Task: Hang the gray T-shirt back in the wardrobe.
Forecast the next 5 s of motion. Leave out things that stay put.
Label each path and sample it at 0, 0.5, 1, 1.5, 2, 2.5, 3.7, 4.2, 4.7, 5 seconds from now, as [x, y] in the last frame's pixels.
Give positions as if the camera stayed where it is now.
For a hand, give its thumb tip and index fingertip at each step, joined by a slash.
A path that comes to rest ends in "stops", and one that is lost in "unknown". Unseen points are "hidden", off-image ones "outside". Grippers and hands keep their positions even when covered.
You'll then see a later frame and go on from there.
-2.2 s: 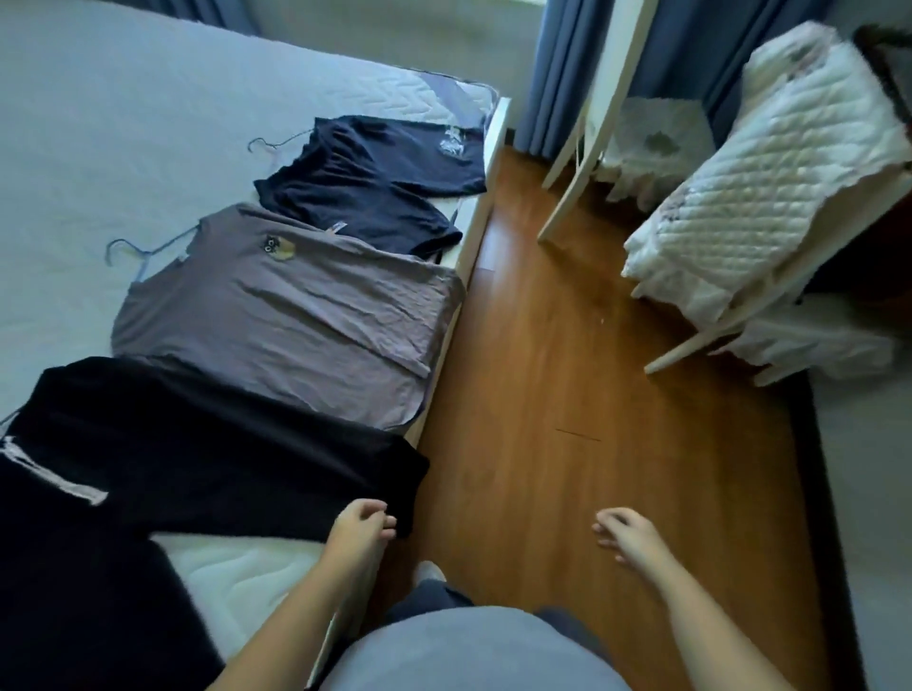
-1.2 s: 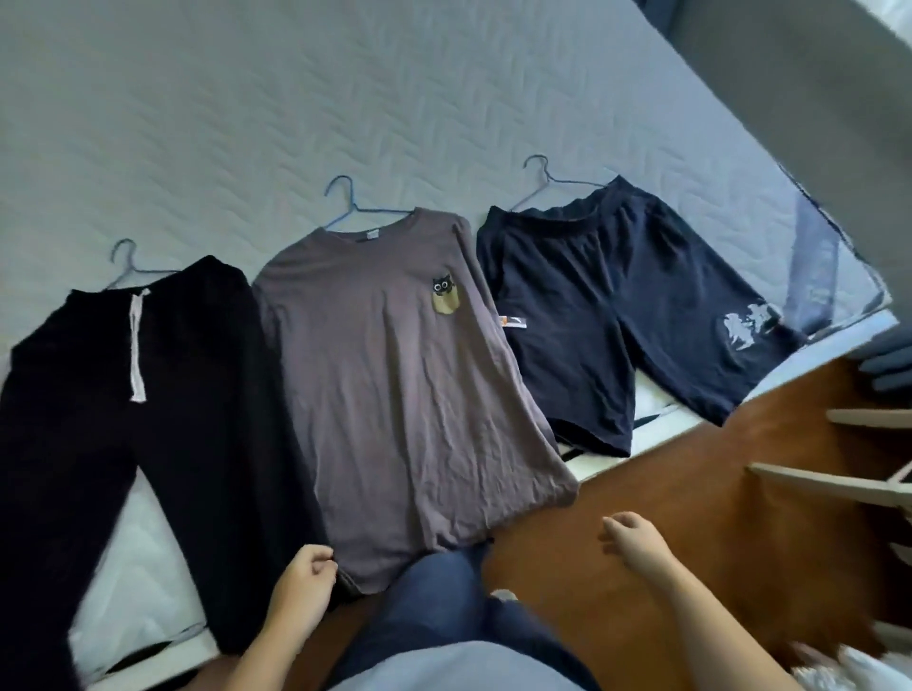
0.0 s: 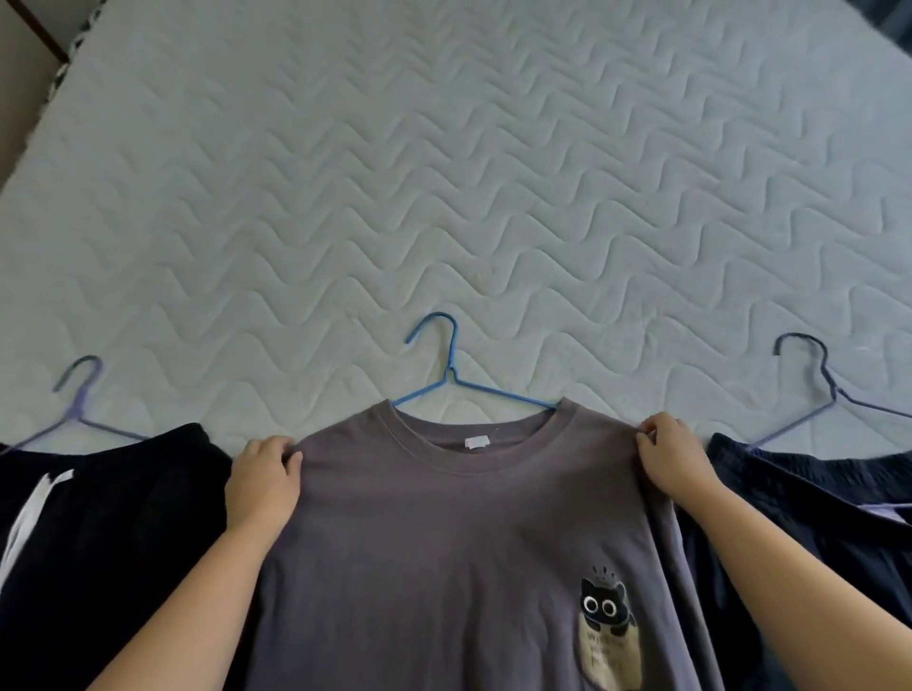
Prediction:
gray T-shirt on a blue hanger: [470, 570] [480, 637] outside hidden hidden hidden hidden hidden hidden hidden
left hand: [293, 452]/[286, 445] [219, 547]/[217, 537] outside unknown
right hand: [641, 433]/[641, 432] [752, 492]/[746, 496] outside unknown

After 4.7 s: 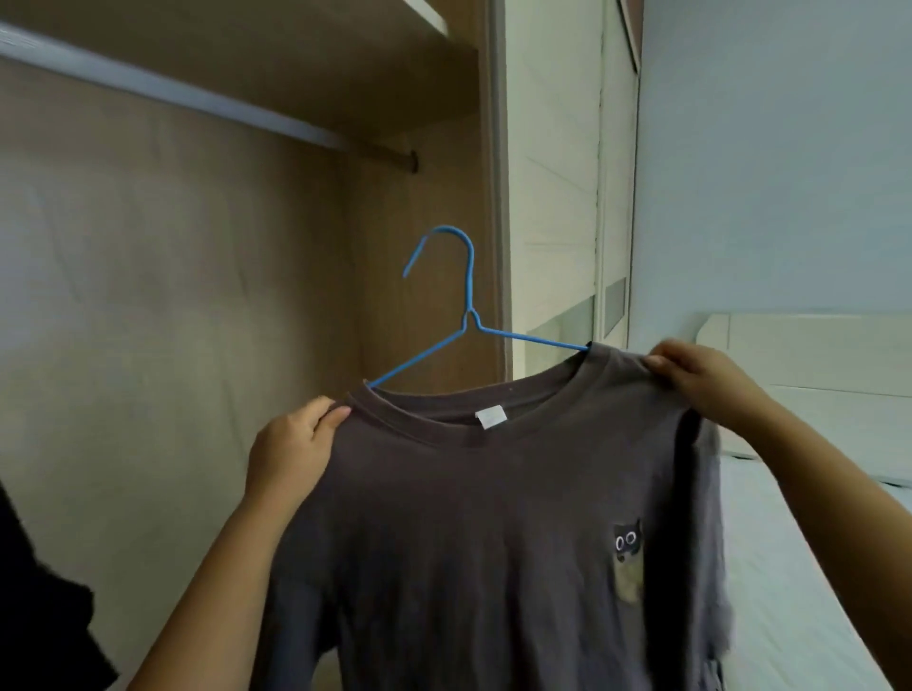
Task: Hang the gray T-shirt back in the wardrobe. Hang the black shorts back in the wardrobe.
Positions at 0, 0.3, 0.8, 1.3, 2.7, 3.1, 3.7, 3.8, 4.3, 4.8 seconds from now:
gray T-shirt on a blue hanger: [499, 556] [443, 495] [333, 434] [198, 373] [128, 461] [180, 475] [180, 475] hidden hidden hidden
left hand: [339, 401]/[333, 405] [279, 370]/[272, 379] [178, 301]/[167, 280] outside outside outside unknown
right hand: [644, 357]/[647, 375] [570, 351]/[572, 364] [434, 308]/[435, 314] [252, 204]/[238, 222] [195, 500]/[208, 495] outside unknown

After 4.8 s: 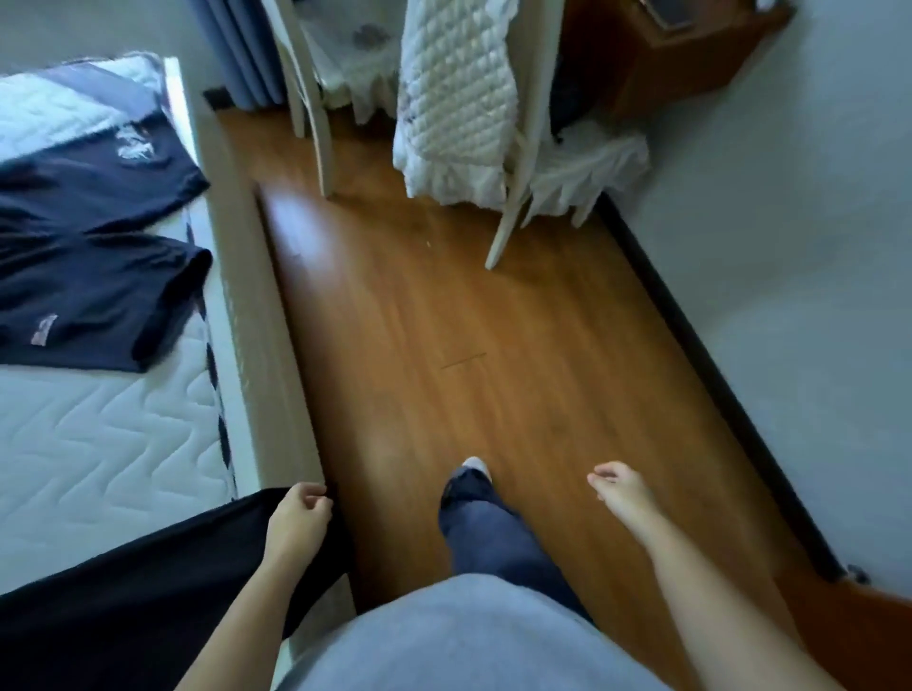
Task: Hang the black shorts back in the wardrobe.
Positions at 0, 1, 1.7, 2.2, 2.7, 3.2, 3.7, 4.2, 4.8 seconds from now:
black shorts with white print on a hanger: [93, 235] [93, 235] [93, 235] [93, 235] [70, 280] [60, 245] [124, 192] [122, 203] [409, 342]
left hand: [325, 498]/[330, 488] [71, 292]/[72, 288] outside/[5, 230] outside outside outside [26, 245]/[43, 267] [170, 225]/[195, 247] [579, 269]/[594, 286]
right hand: [589, 476]/[592, 473] [207, 151]/[217, 156] [73, 78]/[88, 86] outside outside outside outside outside [219, 359]/[215, 365]

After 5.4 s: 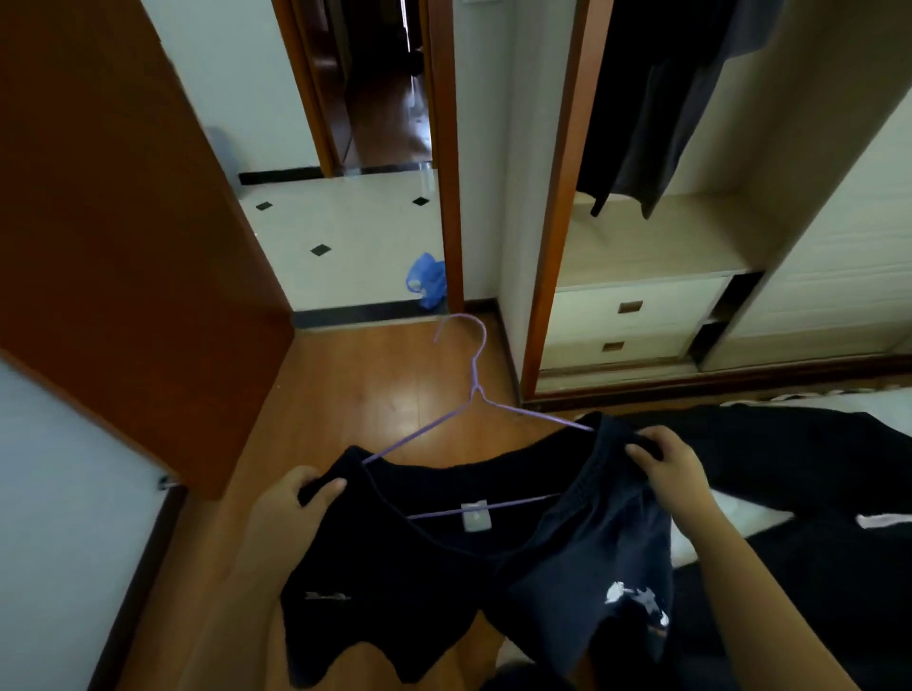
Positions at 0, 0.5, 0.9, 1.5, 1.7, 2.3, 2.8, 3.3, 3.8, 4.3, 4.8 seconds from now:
black shorts with white print on a hanger: [477, 563] [478, 367] [566, 326] [671, 281] [716, 253] [822, 168] [842, 101] outside outside outside outside
left hand: [339, 479]/[332, 487] [403, 263]/[399, 273] [507, 230]/[501, 236] [694, 168]/[686, 169] [741, 141]/[729, 144] [812, 63]/[805, 65] outside outside outside outside outside
right hand: [628, 448]/[629, 441] [594, 301]/[591, 295] [667, 288]/[675, 290] [831, 270]/[830, 271] [872, 237]/[874, 250] outside [908, 7]/[887, 35] outside outside outside outside

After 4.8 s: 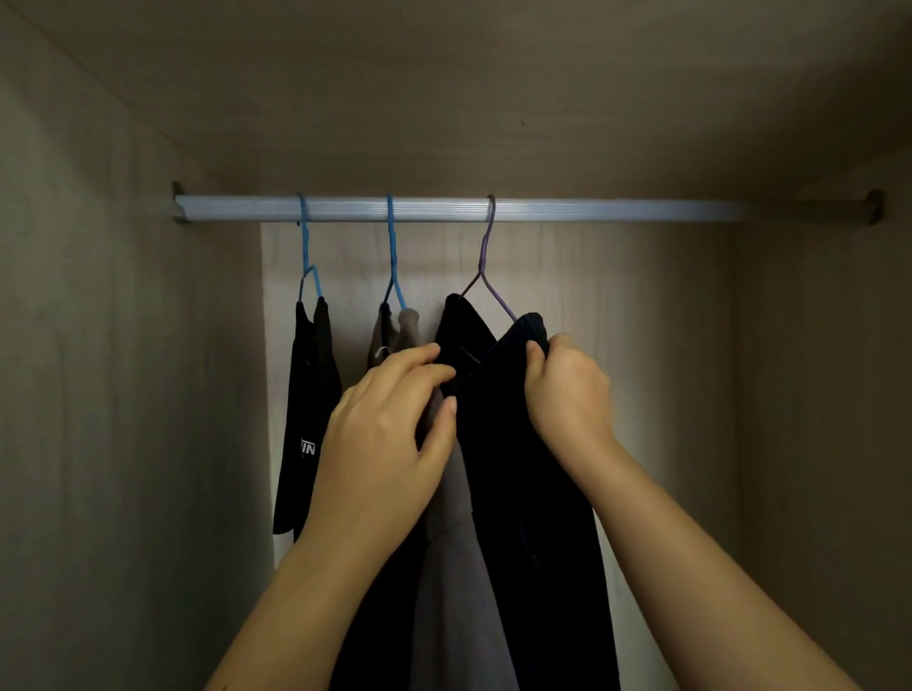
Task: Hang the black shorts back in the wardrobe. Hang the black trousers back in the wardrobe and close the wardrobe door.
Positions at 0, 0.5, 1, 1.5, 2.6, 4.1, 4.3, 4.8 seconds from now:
black shorts with white print on a hanger: [534, 492] [586, 578] [568, 466] stops
left hand: [449, 396]/[453, 368] [619, 550]/[625, 499] outside outside unknown
right hand: [537, 334]/[545, 354] [632, 547]/[653, 513] outside unknown

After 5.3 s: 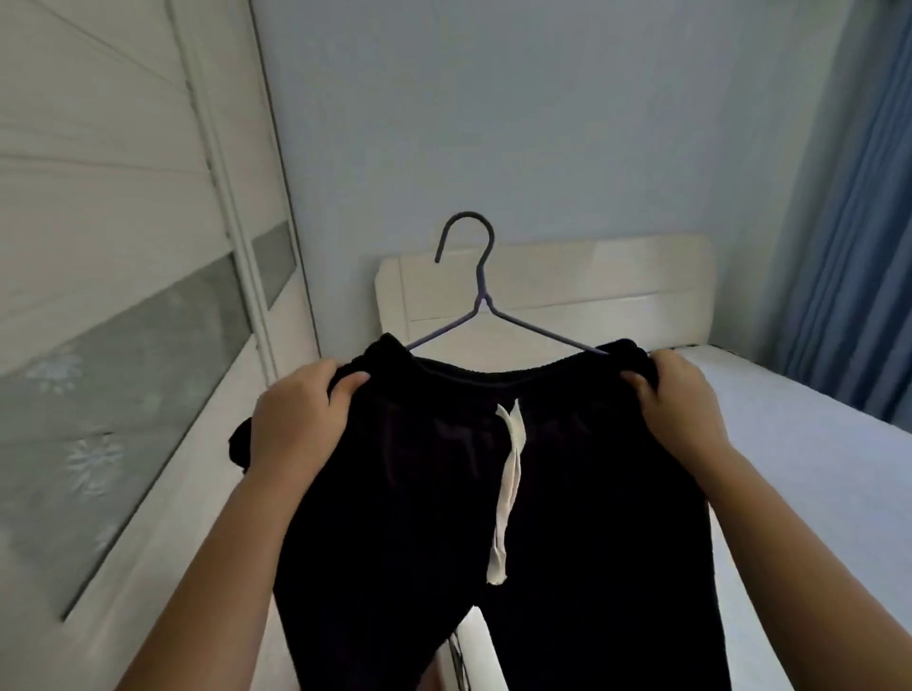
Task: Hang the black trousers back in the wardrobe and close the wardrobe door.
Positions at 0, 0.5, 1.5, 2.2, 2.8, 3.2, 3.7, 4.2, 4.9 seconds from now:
black trousers with white drawstring on a hanger: [492, 534] [411, 521] hidden hidden outside hidden hidden hidden hidden
left hand: [359, 362]/[337, 383] [231, 358]/[206, 386] unknown
right hand: [627, 365]/[645, 378] [530, 319]/[548, 330] outside unknown

